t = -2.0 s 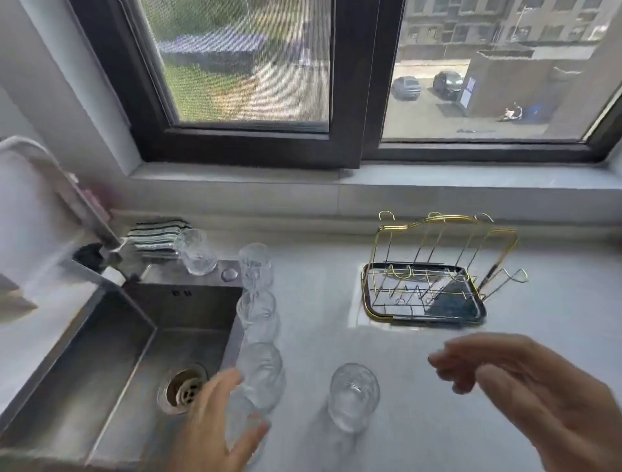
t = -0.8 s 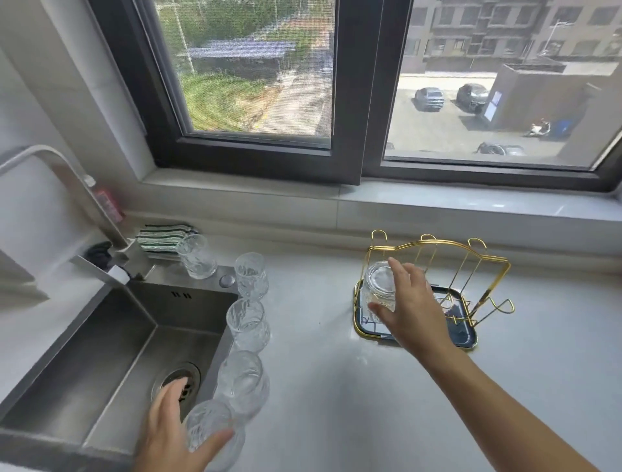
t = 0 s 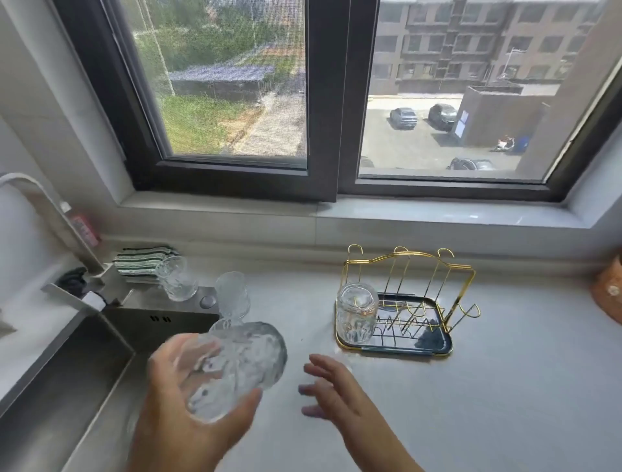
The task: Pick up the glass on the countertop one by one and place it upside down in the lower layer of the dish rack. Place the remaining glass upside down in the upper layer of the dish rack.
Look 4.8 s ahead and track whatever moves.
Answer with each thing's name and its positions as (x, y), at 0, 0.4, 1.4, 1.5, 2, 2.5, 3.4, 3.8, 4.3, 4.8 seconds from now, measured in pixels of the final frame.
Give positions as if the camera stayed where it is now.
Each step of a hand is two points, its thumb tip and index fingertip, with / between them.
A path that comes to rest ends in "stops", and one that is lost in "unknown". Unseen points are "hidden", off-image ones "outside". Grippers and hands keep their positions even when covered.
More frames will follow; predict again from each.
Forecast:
clear textured drinking glass: (231, 368) (436, 293) (408, 315) stops
clear textured drinking glass: hidden hidden (356, 359) (392, 345) (469, 302) (457, 320) (448, 323) stops
clear textured drinking glass: (229, 342) (229, 342) (229, 342) (229, 342) (234, 340) (232, 343) (369, 210) (353, 258) stops
clear textured drinking glass: (232, 295) (232, 295) (232, 295) (232, 295) (232, 295) (232, 295) (232, 295) (232, 295) (235, 294) (360, 193)
left hand: (269, 405)/(226, 342) (295, 432)/(263, 351) (356, 382)/(327, 333) (408, 390)/(359, 313) (254, 356)/(223, 322) (250, 354)/(212, 319) (288, 316)/(273, 284) (261, 305)/(234, 290) (250, 289)/(220, 272) (359, 205)/(335, 185)
right hand: (303, 383)/(299, 359) (417, 296)/(448, 252) (369, 361)/(353, 338) (401, 347)/(396, 317) (450, 301)/(478, 266) (440, 320)/(468, 286) (358, 222)/(383, 177) (341, 265)/(353, 233) (342, 270)/(348, 236) (371, 187)/(362, 190)

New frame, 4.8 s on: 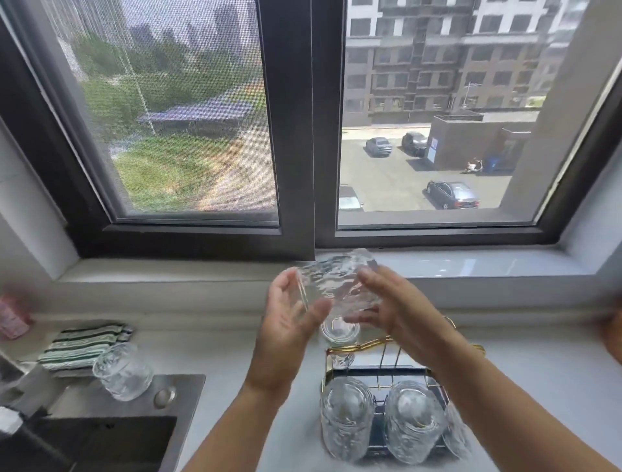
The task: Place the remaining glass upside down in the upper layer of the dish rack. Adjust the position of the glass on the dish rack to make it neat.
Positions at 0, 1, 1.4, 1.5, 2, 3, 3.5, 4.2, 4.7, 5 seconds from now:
clear textured drinking glass: (457, 431) (457, 431) (457, 431) (457, 431) (457, 431) (457, 431) (482, 418) (486, 412) stops
clear textured drinking glass: (337, 282) (387, 332) (390, 344) stops
clear textured drinking glass: (123, 371) (124, 370) (143, 351) (186, 326) (467, 284) (451, 335) (446, 336) stops
left hand: (337, 309)/(306, 267) (144, 362)/(87, 345) (155, 351)/(125, 333) (194, 331)/(168, 307) (353, 397)/(318, 339) (432, 314)/(427, 279) (449, 347)/(457, 304) (449, 343)/(448, 304) (443, 343)/(446, 298) (444, 342)/(445, 301)
right hand: (350, 273)/(341, 269) (380, 341)/(383, 303) (372, 295)/(368, 277) (349, 314)/(341, 293) (454, 289)/(478, 245) (514, 400)/(523, 373) (453, 447)/(490, 388) (457, 437)/(493, 382) (462, 439)/(489, 378) (475, 440)/(488, 376)

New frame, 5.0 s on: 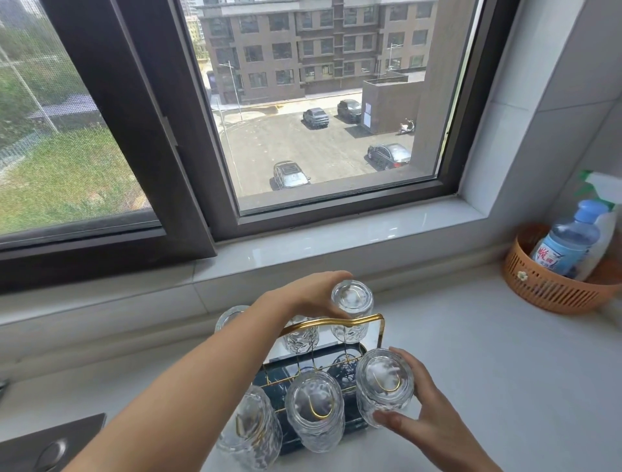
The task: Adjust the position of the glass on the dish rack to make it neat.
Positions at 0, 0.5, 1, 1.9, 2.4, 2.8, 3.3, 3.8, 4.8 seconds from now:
clear textured drinking glass: (232, 321) (232, 321) (232, 321) (232, 321) (232, 321) (232, 321) (232, 321) (232, 321) (228, 341)
clear textured drinking glass: (301, 334) (301, 334) (301, 334) (301, 334) (298, 320) stops
left hand: (351, 317)/(352, 273) (351, 315)/(351, 275) (352, 316)/(350, 276) (352, 316)/(350, 275) (297, 342)/(300, 283) (304, 342)/(298, 288) (312, 344)/(295, 296) (312, 345)/(296, 295) (244, 354)/(244, 307)
right hand: (370, 421)/(385, 347) (372, 420)/(384, 353) (359, 420)/(382, 356) (377, 420)/(381, 349) (387, 405)/(414, 334) (291, 428)/(322, 391) outside/(332, 394) outside/(337, 397) outside/(271, 386)

